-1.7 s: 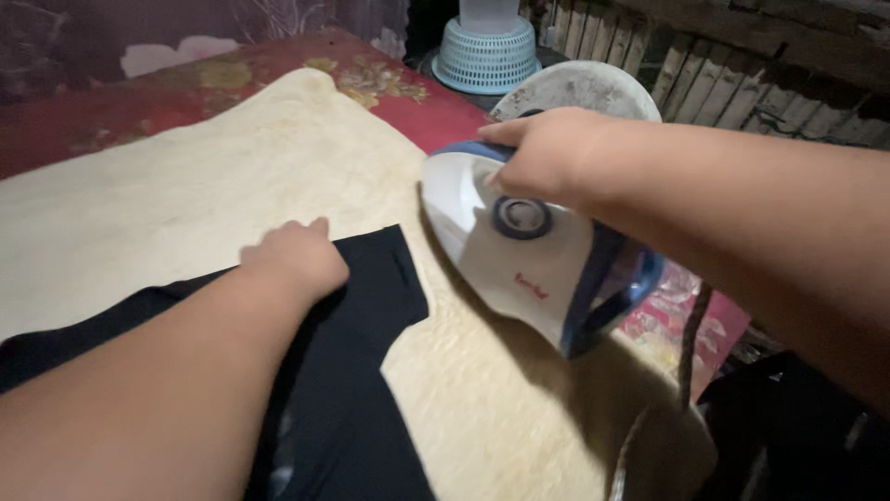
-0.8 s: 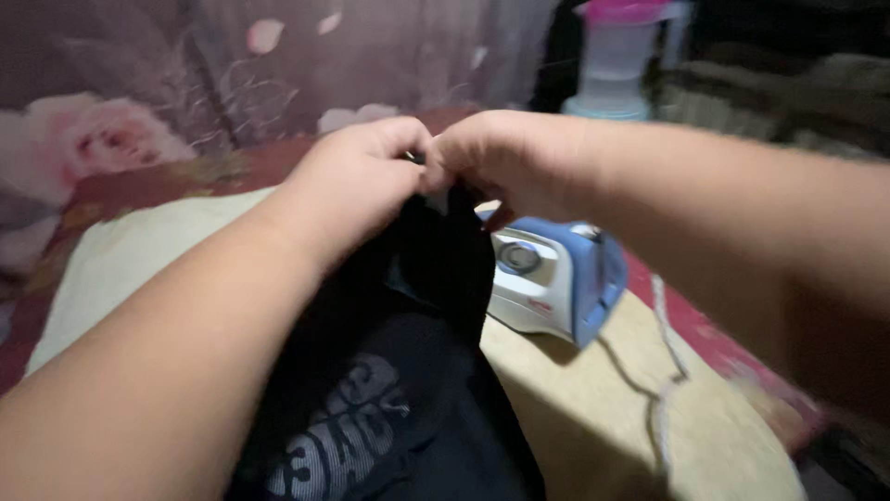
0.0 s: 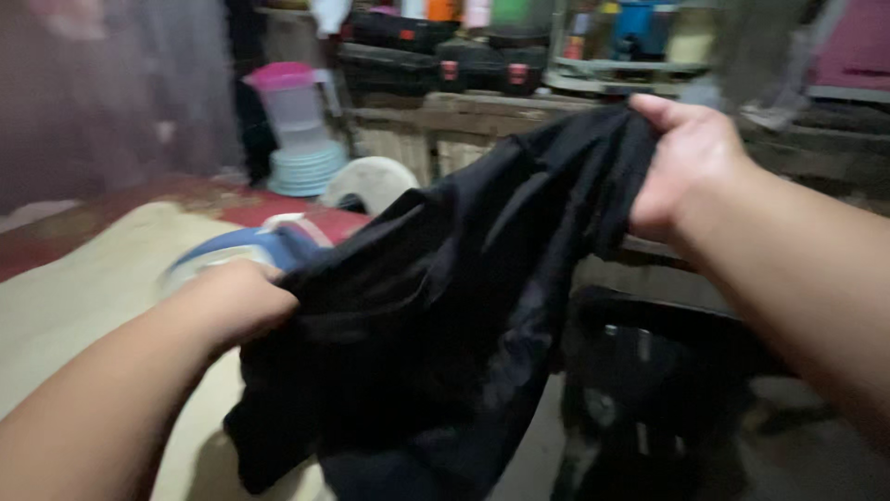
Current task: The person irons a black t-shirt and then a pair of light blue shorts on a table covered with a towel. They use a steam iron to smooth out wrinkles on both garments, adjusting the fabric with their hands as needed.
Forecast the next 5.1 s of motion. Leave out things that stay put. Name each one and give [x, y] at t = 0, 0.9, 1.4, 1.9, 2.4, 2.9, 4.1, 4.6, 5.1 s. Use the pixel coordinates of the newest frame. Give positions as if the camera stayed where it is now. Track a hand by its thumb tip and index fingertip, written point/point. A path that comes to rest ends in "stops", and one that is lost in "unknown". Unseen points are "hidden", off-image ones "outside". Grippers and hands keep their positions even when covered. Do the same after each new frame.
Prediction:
black printed t-shirt: [438, 313] [730, 355] [707, 395] [723, 360] [723, 360] hidden hidden hidden hidden
left hand: [289, 308]/[290, 304] [579, 246]/[546, 249] [597, 288]/[574, 293] [553, 285]/[536, 289] outside outside unknown
right hand: [637, 103]/[583, 116] [889, 291]/[848, 307] [853, 344]/[880, 367] [686, 258]/[676, 256] [429, 482]/[408, 462] outside outside outside outside

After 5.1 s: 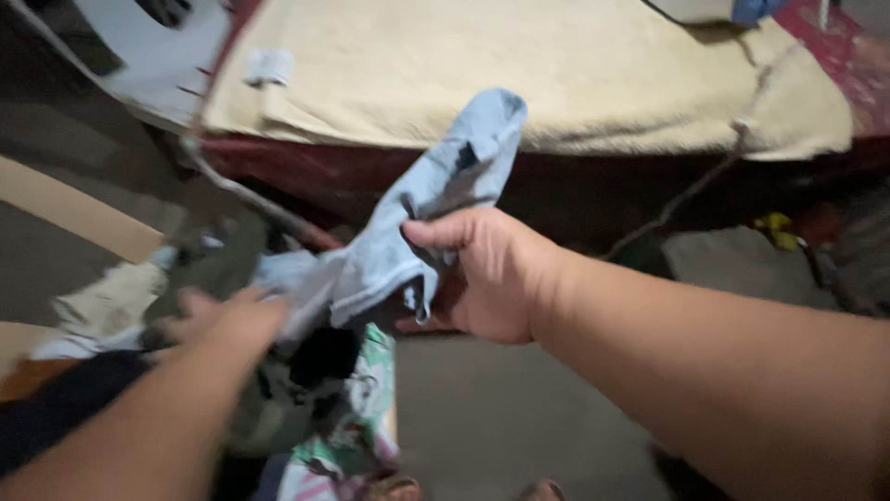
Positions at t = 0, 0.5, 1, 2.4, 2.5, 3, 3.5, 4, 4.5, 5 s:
light blue shorts: [396, 244] [515, 223] [830, 32] outside outside outside outside outside outside outside
left hand: [272, 297]/[251, 282] [316, 291]/[271, 239] outside outside outside outside outside outside outside outside
right hand: [409, 227]/[381, 243] [623, 131]/[559, 149] outside/[794, 68] outside outside outside outside outside outside outside

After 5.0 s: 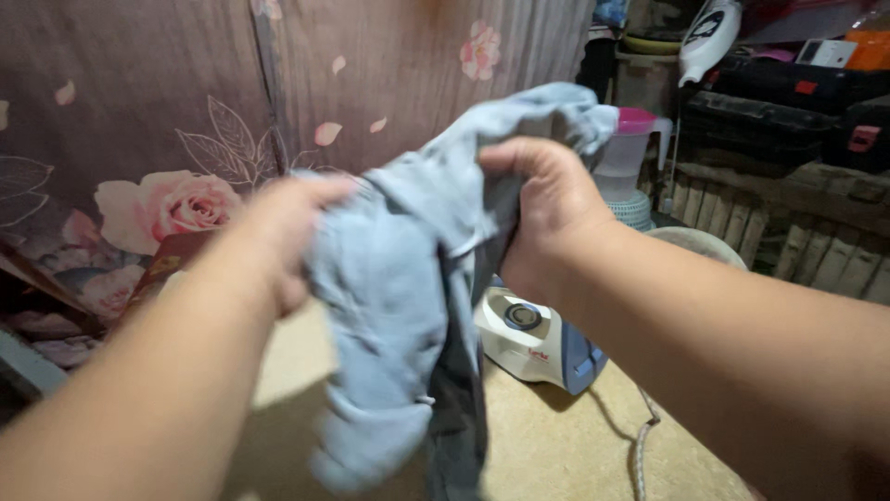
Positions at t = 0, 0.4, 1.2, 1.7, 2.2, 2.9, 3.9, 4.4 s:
light blue shorts: [417, 271] [414, 306] [409, 364] [457, 338] [846, 440] [480, 474] [451, 422] [443, 436]
left hand: [353, 181]/[383, 196] [410, 164]/[420, 191] [427, 201]/[437, 224] [373, 110]/[399, 130] [634, 228]/[668, 242] [247, 276]/[286, 286] [301, 361]/[301, 370] [368, 403]/[388, 407]
right hand: [480, 155]/[445, 160] [501, 166]/[475, 165] [453, 212]/[435, 161] [572, 293]/[581, 285] outside [642, 292]/[560, 275] [446, 317]/[457, 326] [499, 392]/[507, 400]

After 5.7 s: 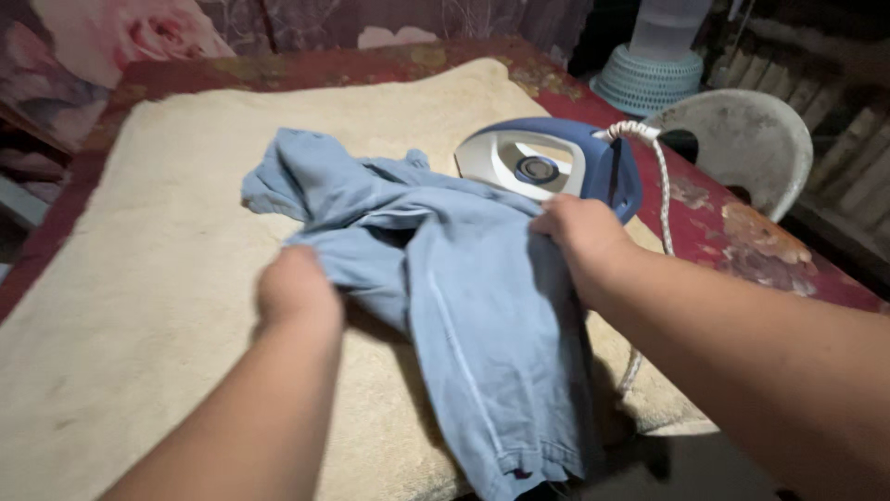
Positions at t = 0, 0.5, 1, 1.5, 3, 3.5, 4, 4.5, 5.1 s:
light blue shorts: [452, 271] [390, 255] [387, 279] [401, 291] [362, 245] [361, 245] [353, 251] [356, 239] [395, 252]
left hand: [310, 225]/[347, 240] [180, 277]/[191, 299] [248, 185]/[230, 202] [282, 177]/[284, 165] [220, 344]/[264, 310] [229, 316]/[279, 308] [94, 411]/[105, 424] [501, 413]/[504, 353] [418, 181]/[415, 182]
right hand: [537, 220]/[533, 222] [539, 231]/[541, 239] [453, 188]/[462, 192] [453, 177]/[458, 172] [528, 303]/[533, 291] [535, 294]/[536, 295] [572, 249]/[554, 286] [590, 283]/[597, 297] [537, 143]/[543, 89]

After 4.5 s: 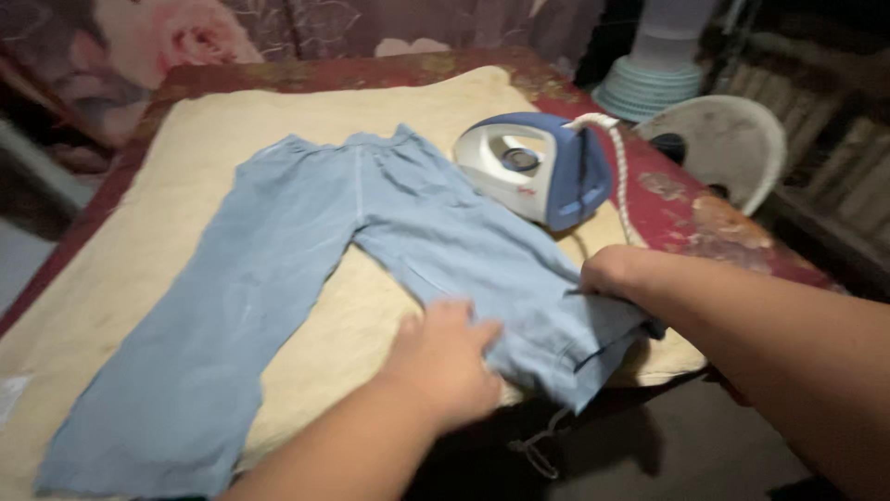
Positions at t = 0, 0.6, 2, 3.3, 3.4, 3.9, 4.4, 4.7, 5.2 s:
white and blue steam iron: [531, 170] [535, 186] [473, 190] [472, 202] [471, 190] [470, 219] [458, 181] [458, 213] [441, 177]
light blue shorts: [362, 223] [397, 239] [372, 241] [393, 248] [391, 245] [385, 245] stops
left hand: [479, 373]/[486, 324] [421, 174]/[419, 175] [363, 216]/[347, 191] [304, 157]/[293, 141] [318, 182]/[318, 158] [328, 196]/[325, 171] [307, 207]/[292, 181] [298, 208]/[284, 180] [295, 207]/[281, 179]
right hand: [575, 270]/[584, 285] [525, 136]/[533, 90] [454, 123]/[434, 97] [439, 137]/[436, 116] [439, 131]/[434, 109] [436, 153]/[433, 129] [419, 126]/[412, 104] [420, 148]/[418, 124] [398, 128]/[389, 107]

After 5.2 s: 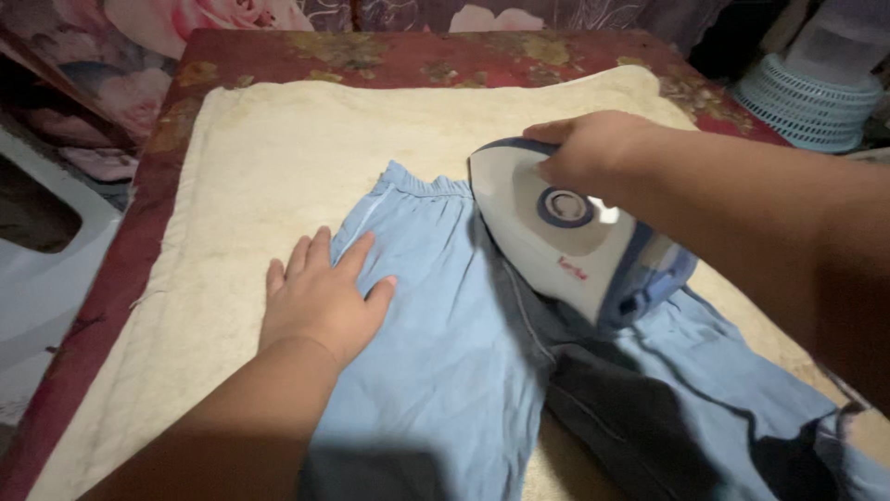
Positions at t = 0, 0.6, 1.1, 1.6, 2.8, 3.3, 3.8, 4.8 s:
white and blue steam iron: [577, 234] [543, 264] [540, 299] [510, 239] [479, 300] [468, 308] [449, 240] [465, 352]
light blue shorts: [515, 341] [508, 356] [482, 368] [501, 358] [459, 389] [467, 407] [493, 378] [435, 428]
left hand: [388, 283]/[363, 232] [388, 285]/[362, 235] [392, 285]/[367, 234] [391, 285]/[367, 235] [365, 313]/[344, 264] [361, 313]/[343, 265] [350, 308]/[337, 273] [330, 304]/[314, 276]
right hand: [550, 178]/[528, 137] [519, 200]/[499, 154] [524, 228]/[510, 177] [471, 178]/[458, 136] [445, 233]/[424, 189] [426, 239]/[414, 192] [397, 183]/[385, 142] [430, 282]/[413, 223]

